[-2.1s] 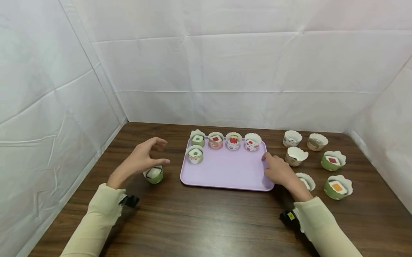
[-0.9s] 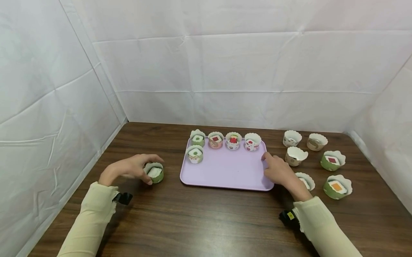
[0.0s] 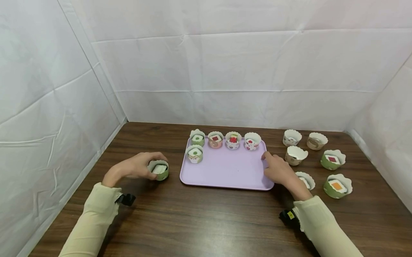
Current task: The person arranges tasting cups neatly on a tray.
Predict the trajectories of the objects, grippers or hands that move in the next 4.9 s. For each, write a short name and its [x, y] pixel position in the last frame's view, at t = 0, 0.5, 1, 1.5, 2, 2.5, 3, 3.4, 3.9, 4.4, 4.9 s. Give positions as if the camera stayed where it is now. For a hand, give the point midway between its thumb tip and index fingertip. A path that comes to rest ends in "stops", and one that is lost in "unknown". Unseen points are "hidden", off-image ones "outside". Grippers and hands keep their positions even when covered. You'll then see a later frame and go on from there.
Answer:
green paper cup with white sushi piece: [160, 171] [171, 167] [180, 165] [194, 166] [205, 160] [214, 155] [216, 151] [216, 151] stops
left hand: [166, 167] [176, 164] [187, 163] [200, 164] [211, 159] [219, 153] [221, 149] stops

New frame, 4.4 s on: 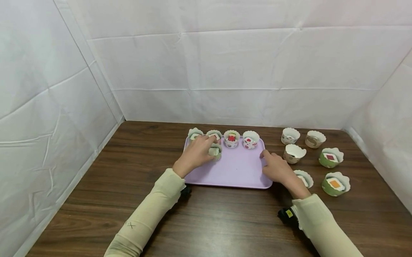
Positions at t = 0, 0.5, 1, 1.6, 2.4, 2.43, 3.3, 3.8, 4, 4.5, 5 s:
left hand: [218, 149] [217, 147] [193, 147] [190, 154] [188, 159] stops
right hand: [263, 161] [263, 161] [263, 161] [264, 161] [276, 148] [278, 148] [329, 154] [343, 176] unknown

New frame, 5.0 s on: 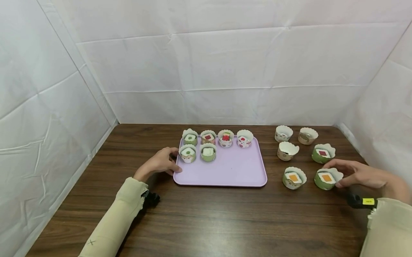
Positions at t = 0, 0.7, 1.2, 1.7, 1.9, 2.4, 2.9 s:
green paper cup with orange-centered sushi: [328, 179] [329, 174] [322, 164] [303, 153] [296, 153] [283, 148] [271, 148]
right hand: [327, 176] [328, 171] [322, 162] [303, 152] [296, 151] [281, 144] [268, 146]

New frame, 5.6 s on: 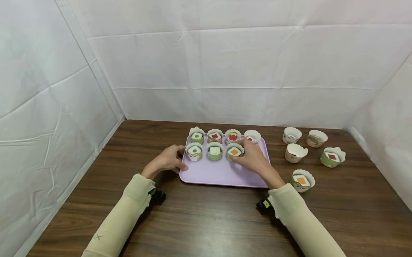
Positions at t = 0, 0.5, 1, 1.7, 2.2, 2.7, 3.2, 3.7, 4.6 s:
right hand: [235, 150] [235, 150] [239, 148] [251, 144] [262, 151] [281, 165] [295, 174] [298, 178] [298, 179]

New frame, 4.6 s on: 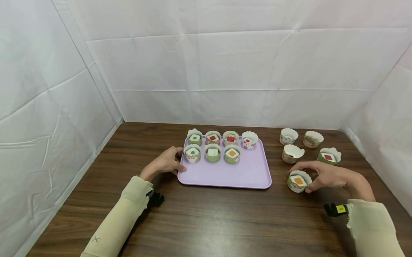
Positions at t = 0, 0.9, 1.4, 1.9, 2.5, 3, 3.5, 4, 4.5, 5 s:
patterned paper cup with orange-centered sushi: [299, 181] [298, 176] [296, 171] [293, 168] [289, 164] [282, 161] [276, 157] [262, 150] [254, 153] [253, 154]
right hand: [295, 179] [294, 174] [290, 168] [288, 165] [285, 162] [278, 159] [272, 155] [260, 149] [252, 151] [251, 152]

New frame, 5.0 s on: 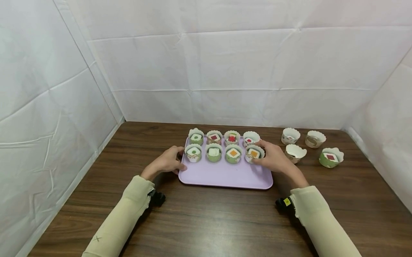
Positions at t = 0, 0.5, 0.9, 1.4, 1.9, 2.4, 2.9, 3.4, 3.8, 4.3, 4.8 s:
right hand: [252, 152] [253, 152] [254, 152] [254, 152] [254, 152] [254, 152] [255, 152] [259, 151] [281, 144] [315, 138] [325, 142]

